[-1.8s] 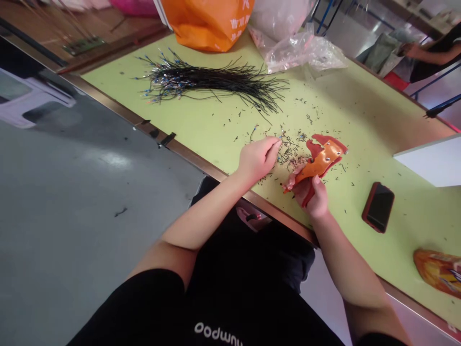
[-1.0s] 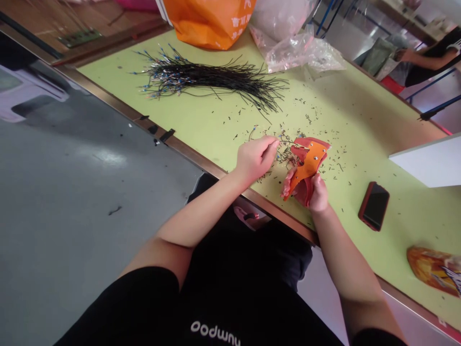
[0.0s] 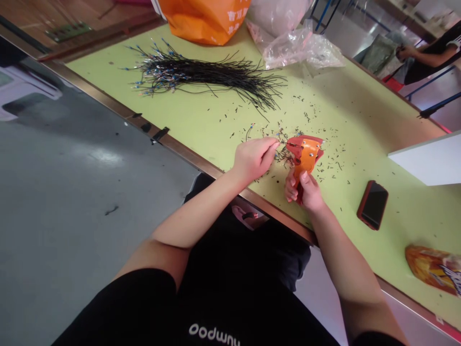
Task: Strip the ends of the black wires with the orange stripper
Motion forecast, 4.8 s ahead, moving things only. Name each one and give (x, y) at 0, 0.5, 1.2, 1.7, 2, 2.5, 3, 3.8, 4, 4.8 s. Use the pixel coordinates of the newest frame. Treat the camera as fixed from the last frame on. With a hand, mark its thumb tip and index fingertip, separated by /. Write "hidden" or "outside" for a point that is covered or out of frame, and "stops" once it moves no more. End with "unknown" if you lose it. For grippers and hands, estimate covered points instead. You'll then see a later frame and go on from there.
orange and red wire stripper: (305, 162) (301, 168) (315, 163) (309, 163) (313, 162) (307, 163) (310, 161) (340, 161) (309, 164) (308, 165)
thin black wire with blue tip: (279, 141) (277, 139) (275, 135) (270, 132) (272, 133) (276, 138) (278, 141) (268, 130) (276, 143) (276, 141)
left hand: (276, 144)/(277, 148) (275, 138)/(278, 144) (273, 136)/(275, 141) (269, 134)/(271, 139) (270, 135)/(273, 140) (275, 140)/(276, 145) (277, 143)/(278, 148) (263, 131)/(267, 134) (275, 144)/(277, 147) (274, 143)/(276, 145)
right hand: (303, 171)/(293, 184) (291, 188)/(287, 190) (314, 177)/(291, 177) (320, 174)/(289, 178) (325, 174)/(291, 176) (327, 174)/(285, 172) (310, 170)/(293, 181) (348, 172)/(315, 175) (319, 176)/(291, 180) (319, 180)/(290, 183)

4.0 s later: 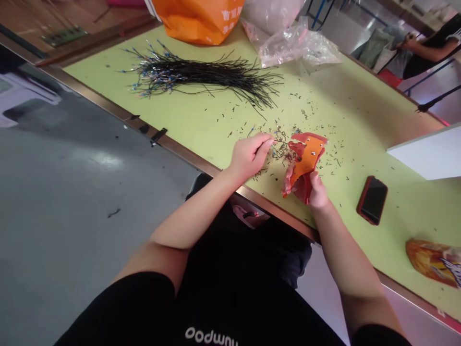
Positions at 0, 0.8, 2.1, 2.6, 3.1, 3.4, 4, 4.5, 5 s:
thin black wire with blue tip: (274, 140) (274, 139) (254, 127) (269, 129) (285, 150) (285, 150) (290, 159) (289, 160) (286, 156)
left hand: (272, 141)/(275, 145) (271, 141)/(274, 143) (254, 116)/(261, 128) (266, 130)/(267, 136) (280, 152)/(280, 155) (280, 153)/(281, 155) (283, 162)/(284, 161) (285, 162)/(285, 162) (280, 157)/(281, 159)

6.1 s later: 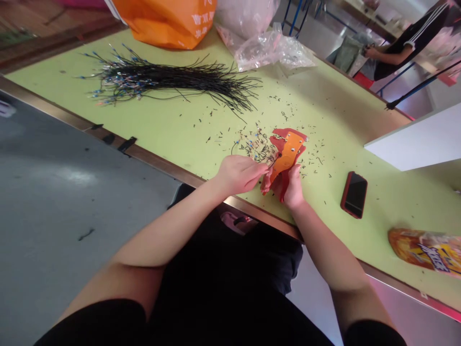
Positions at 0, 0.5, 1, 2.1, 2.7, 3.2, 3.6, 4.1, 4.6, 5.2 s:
orange and red wire stripper: (287, 157) (293, 157) (292, 157) (285, 159) (285, 159) (290, 160) (292, 161) (295, 159) (288, 166) (289, 165)
thin black wire with blue tip: (269, 166) (252, 148) (262, 154) (264, 158) (265, 161) (266, 164) (266, 165) (258, 154) (255, 148) (258, 151)
left hand: (263, 169)/(265, 171) (249, 150)/(251, 154) (258, 158)/(260, 159) (259, 161)/(261, 160) (258, 161)/(262, 166) (253, 164)/(264, 167) (260, 167)/(265, 167) (255, 155)/(258, 158) (253, 147)/(256, 156) (258, 151)/(258, 160)
right hand: (302, 163)/(270, 177) (310, 163)/(270, 169) (315, 162)/(268, 169) (283, 184)/(264, 165) (297, 173)/(267, 170) (295, 174)/(274, 177) (290, 176)/(280, 183) (301, 172)/(277, 176) (302, 181)/(271, 187) (309, 180)/(274, 183)

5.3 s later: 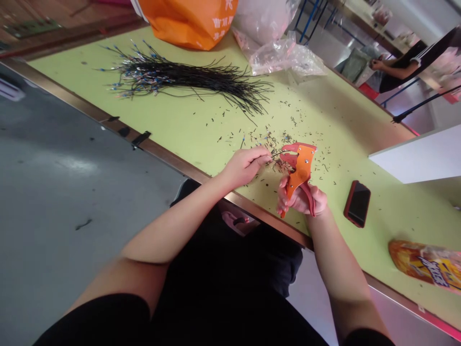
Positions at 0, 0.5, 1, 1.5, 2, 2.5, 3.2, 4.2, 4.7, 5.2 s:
orange and red wire stripper: (300, 172) (294, 173) (287, 172) (288, 175) (323, 162) (304, 168) (299, 170) (302, 167) (298, 170) (299, 170)
thin black wire with blue tip: (271, 157) (269, 153) (264, 147) (266, 146) (258, 141) (269, 150) (268, 151) (265, 150) (268, 152) (275, 161)
left hand: (272, 156)/(268, 165) (268, 154)/(268, 161) (264, 146)/(265, 154) (265, 144)/(267, 156) (254, 136)/(257, 147) (267, 153)/(268, 157) (264, 152)/(268, 153) (265, 152)/(265, 152) (266, 155)/(267, 153) (271, 164)/(273, 162)
right hand: (317, 187)/(283, 189) (300, 190)/(286, 197) (284, 196)/(278, 197) (277, 197)/(271, 200) (309, 176)/(297, 175) (296, 186)/(279, 179) (281, 183)/(272, 176) (293, 170)/(282, 174) (287, 177)/(277, 180) (296, 177)/(278, 180)

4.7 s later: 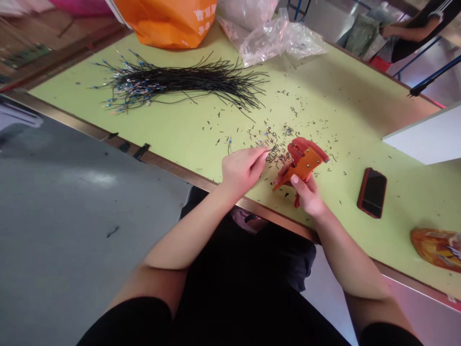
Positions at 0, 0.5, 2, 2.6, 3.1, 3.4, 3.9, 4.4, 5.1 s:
orange and red wire stripper: (303, 166) (303, 167) (299, 166) (311, 162) (295, 175) (296, 176) (297, 175) (291, 174) (349, 166)
thin black wire with blue tip: (268, 150) (277, 158) (284, 172) (274, 158) (271, 157) (270, 158) (269, 157) (266, 157) (249, 138)
left hand: (266, 154)/(268, 151) (272, 162)/(275, 160) (281, 175)/(283, 173) (271, 161)/(273, 163) (268, 158)/(268, 167) (267, 161)/(270, 158) (267, 160)/(267, 158) (266, 158)/(266, 158) (245, 141)/(245, 143)
right hand: (291, 176)/(281, 178) (300, 176)/(282, 179) (303, 169)/(280, 183) (329, 159)/(291, 176) (309, 172)/(278, 195) (308, 173)/(276, 194) (308, 174)/(281, 194) (298, 170)/(283, 197) (351, 168)/(313, 175)

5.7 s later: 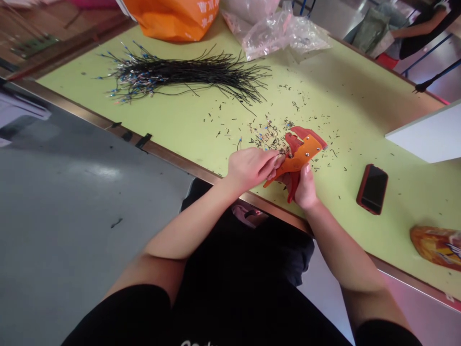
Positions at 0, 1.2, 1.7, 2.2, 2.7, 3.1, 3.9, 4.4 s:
orange and red wire stripper: (300, 158) (294, 156) (296, 155) (292, 158) (290, 165) (292, 164) (289, 167) (288, 166)
thin black wire with blue tip: (281, 155) (281, 160) (282, 161) (282, 161) (263, 141) (269, 147) stops
left hand: (274, 156)/(274, 159) (278, 165)/(279, 164) (279, 166)/(279, 164) (278, 166)/(280, 165) (263, 145)/(264, 146) (265, 149)/(268, 147) (265, 150)/(269, 150) (263, 148)/(266, 148)
right hand: (308, 161)/(277, 167) (298, 162)/(273, 174) (299, 160)/(272, 172) (295, 161)/(279, 181) (308, 160)/(277, 185) (309, 161)/(276, 183) (303, 164)/(276, 186) (296, 161)/(280, 187)

